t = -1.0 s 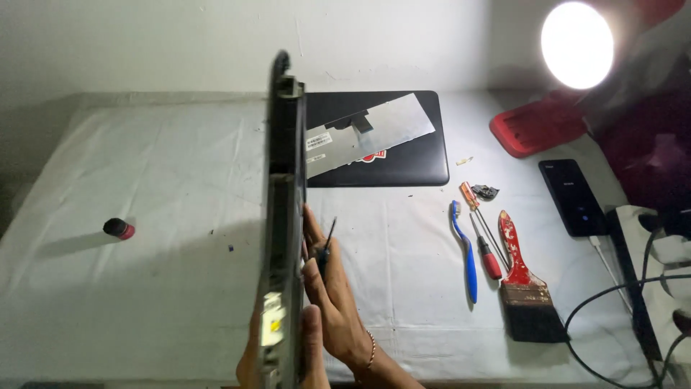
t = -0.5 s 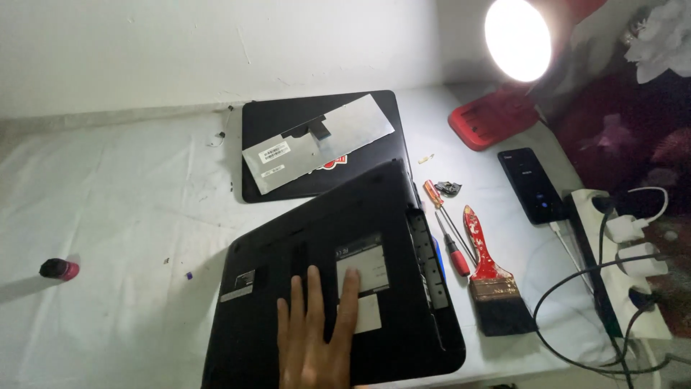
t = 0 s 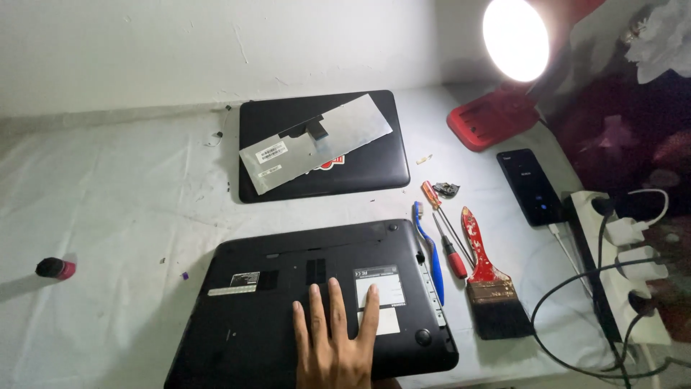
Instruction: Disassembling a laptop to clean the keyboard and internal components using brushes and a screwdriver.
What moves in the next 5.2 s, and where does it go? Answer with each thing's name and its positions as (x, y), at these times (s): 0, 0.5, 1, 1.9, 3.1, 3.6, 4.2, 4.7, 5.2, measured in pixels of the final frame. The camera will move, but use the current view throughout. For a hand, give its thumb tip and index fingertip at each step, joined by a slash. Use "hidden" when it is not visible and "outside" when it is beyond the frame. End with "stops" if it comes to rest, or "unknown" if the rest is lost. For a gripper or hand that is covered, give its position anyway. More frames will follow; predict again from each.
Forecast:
black laptop base: (313, 303) (309, 306) (326, 302) (332, 300) (320, 300) stops
black-handled screwdriver: (419, 326) (476, 347) (480, 345) (488, 343) (388, 225) (391, 227) stops
black laptop battery: (315, 240) (304, 241) (321, 241) (326, 239) (320, 239) (325, 239) (322, 224) (317, 208) (318, 210)
left hand: (358, 307)/(377, 282) (349, 318)/(362, 290) (372, 319)/(379, 304) (409, 375)/(385, 306) (317, 253)/(314, 228) (318, 250)/(319, 223) (329, 231)/(312, 216) (322, 219)/(320, 193) (322, 218)/(322, 192)
right hand: (299, 317)/(291, 308) (444, 332)/(456, 338) (436, 337)/(450, 349) (438, 336)/(450, 320) (361, 245)/(381, 208) (365, 247)/(383, 205) (371, 242)/(385, 206) (372, 241)/(386, 205) (374, 236)/(387, 205)

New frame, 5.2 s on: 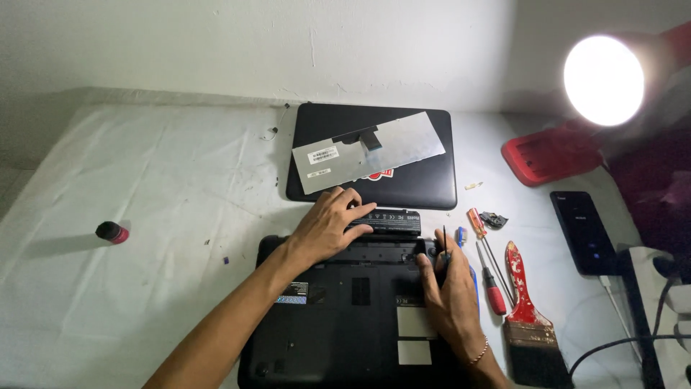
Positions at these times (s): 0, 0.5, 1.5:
black laptop base: (358, 312) (359, 312) (377, 316)
black-handled screwdriver: (444, 256) (437, 257) (509, 298)
left hand: (369, 230)/(373, 204) (303, 230)/(300, 217) (320, 231)/(308, 224)
right hand: (424, 258)/(439, 228) (414, 269)/(441, 234) (505, 305)/(510, 304)

